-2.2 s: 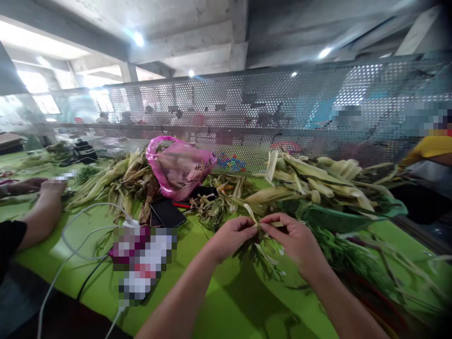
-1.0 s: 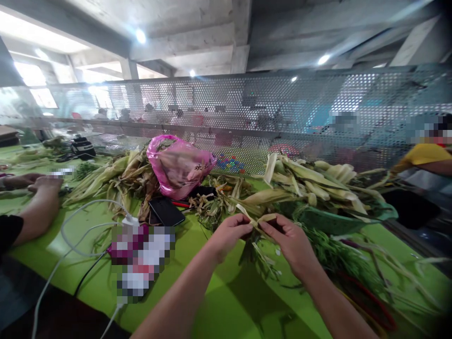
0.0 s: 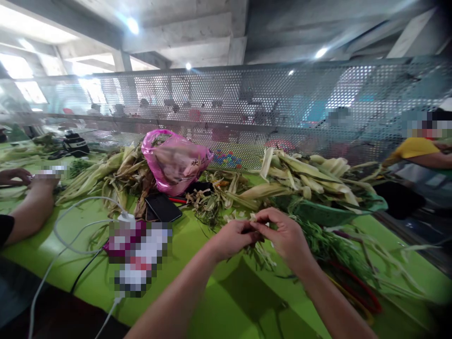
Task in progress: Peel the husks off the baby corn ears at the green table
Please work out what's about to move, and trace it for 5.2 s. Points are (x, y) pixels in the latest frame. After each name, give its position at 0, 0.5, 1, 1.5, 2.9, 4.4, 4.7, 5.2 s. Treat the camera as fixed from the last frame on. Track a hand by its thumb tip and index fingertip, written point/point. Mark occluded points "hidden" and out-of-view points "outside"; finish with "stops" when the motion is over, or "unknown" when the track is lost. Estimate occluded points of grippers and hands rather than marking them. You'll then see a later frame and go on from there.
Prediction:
small knotted bundle of corn husk strips: (253, 226) (251, 226) (244, 220) (239, 221) (245, 221) (242, 218) (242, 222) (248, 224)
left hand: (264, 238)/(261, 241) (257, 224)/(252, 227) (246, 212)/(241, 216) (243, 212)/(239, 215) (247, 214)/(242, 219) (245, 213)/(240, 215) (245, 216)/(241, 217) (254, 226)/(251, 226)
right hand: (252, 221)/(256, 225) (257, 214)/(259, 219) (247, 220)/(250, 230) (242, 227)/(236, 222) (250, 220)/(251, 221) (247, 224)/(248, 217) (249, 225)/(243, 222) (252, 217)/(257, 218)

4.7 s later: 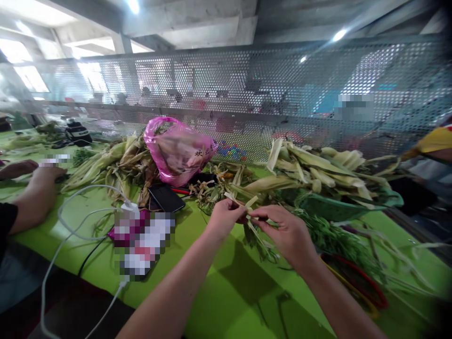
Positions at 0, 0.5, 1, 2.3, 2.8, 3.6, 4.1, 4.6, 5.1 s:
small knotted bundle of corn husk strips: (248, 215) (255, 216) (252, 213) (259, 217) (260, 219) (253, 222) (253, 220) (254, 220) (255, 227)
left hand: (251, 209)/(246, 210) (261, 219)/(257, 219) (256, 210)/(252, 212) (262, 228)/(257, 232) (266, 224)/(269, 228) (258, 226)/(262, 227) (257, 222)/(250, 217) (258, 224)/(254, 217) (260, 233)/(257, 221)
right hand: (255, 218)/(249, 214) (259, 210)/(264, 211) (259, 214)/(255, 208) (255, 216)/(259, 207) (263, 210)/(266, 206) (261, 218)/(257, 217) (260, 213)/(255, 213) (260, 216)/(257, 219) (260, 222)/(260, 225)

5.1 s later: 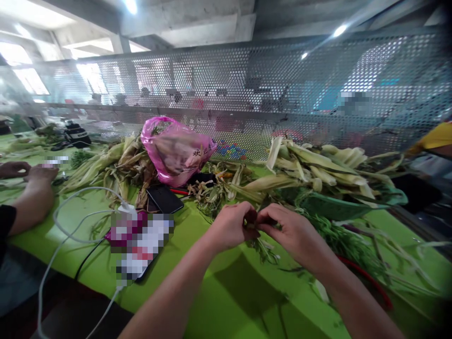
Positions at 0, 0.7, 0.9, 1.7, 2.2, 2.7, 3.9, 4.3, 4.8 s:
small knotted bundle of corn husk strips: (254, 228) (252, 227) (252, 225) (253, 224) (254, 222) (254, 220) (252, 217) stops
left hand: (259, 234)/(255, 222) (261, 238)/(255, 221) (263, 236)/(250, 220) (250, 220)/(250, 218) (255, 220)/(253, 218) (252, 218)/(252, 216) (251, 211)/(247, 210) (254, 216)/(249, 210) (253, 216)/(248, 209)
right hand: (259, 222)/(258, 226) (258, 223)/(258, 228) (258, 222)/(259, 229) (257, 218)/(258, 221) (258, 216)/(259, 219) (262, 215)/(258, 214) (260, 214)/(260, 212) (258, 213)/(258, 210) (262, 212)/(259, 212)

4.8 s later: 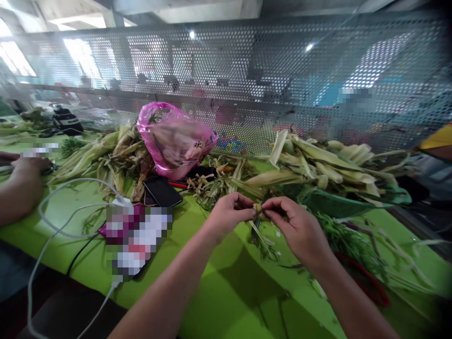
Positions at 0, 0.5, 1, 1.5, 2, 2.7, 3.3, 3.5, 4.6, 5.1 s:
small knotted bundle of corn husk strips: (258, 211) (258, 212) (257, 213) (257, 213) (257, 216) (260, 205) (267, 208) (263, 206) stops
left hand: (258, 213)/(252, 205) (264, 213)/(251, 206) (258, 214)/(249, 209) (260, 214)/(252, 207) (266, 218)/(256, 213) (255, 205)/(254, 202) (255, 211)/(259, 209) (255, 208)/(255, 204) (258, 213)/(260, 214) (252, 213)/(256, 211)
right hand: (268, 209)/(264, 208) (269, 210)/(263, 210) (267, 210)/(262, 209) (267, 211)/(262, 210) (266, 212)/(264, 206) (264, 206)/(265, 205) (261, 208)/(262, 199) (267, 205)/(262, 194) (269, 207)/(268, 198) (266, 206)/(266, 199)

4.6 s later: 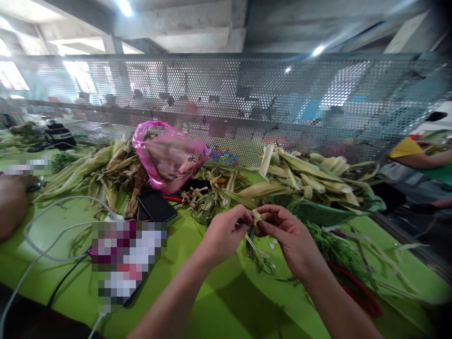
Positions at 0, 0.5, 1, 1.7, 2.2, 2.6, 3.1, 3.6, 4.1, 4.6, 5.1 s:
small knotted bundle of corn husk strips: (254, 219) (252, 219) (253, 220) (254, 224) (253, 224) (253, 224) (255, 219) (256, 229) (261, 226) (261, 223) (261, 231)
left hand: (249, 226)/(251, 227) (244, 226)/(248, 224) (245, 225)/(249, 222) (249, 227)/(252, 228) (249, 228)/(251, 227) (242, 228)/(246, 228) (252, 225)/(256, 223) (255, 230)/(254, 237) (259, 227)/(256, 241) (258, 223)/(255, 238) (260, 231)/(256, 245)
right hand: (259, 219)/(258, 210) (257, 219)/(257, 212) (254, 221)/(259, 217) (257, 222)/(258, 217) (257, 225)/(254, 217) (255, 226)/(255, 218) (256, 223)/(256, 205) (259, 220)/(260, 221) (267, 211)/(262, 213) (269, 211)/(271, 218) (262, 220)/(263, 223)

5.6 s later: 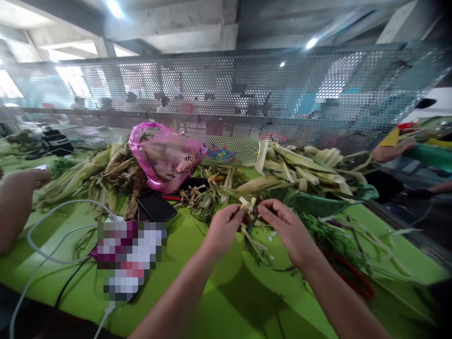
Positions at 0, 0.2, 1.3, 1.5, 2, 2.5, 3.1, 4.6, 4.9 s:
small knotted bundle of corn husk strips: (250, 212) (248, 210) (245, 210) (245, 211) (252, 216) (254, 218) (259, 229) (245, 213) (243, 213)
left hand: (247, 211)/(248, 220) (247, 211)/(248, 220) (242, 203)/(245, 215) (240, 201)/(243, 211) (252, 211)/(254, 218) (251, 216)/(255, 227) (261, 236)/(258, 243) (255, 211)/(252, 215) (249, 207)/(248, 208)
right hand: (259, 206)/(255, 210) (251, 212)/(250, 218) (254, 213)/(254, 219) (253, 214)/(252, 220) (261, 208)/(261, 213) (258, 210)/(255, 210) (256, 214)/(257, 218) (252, 218)/(251, 222) (249, 222)/(248, 227)

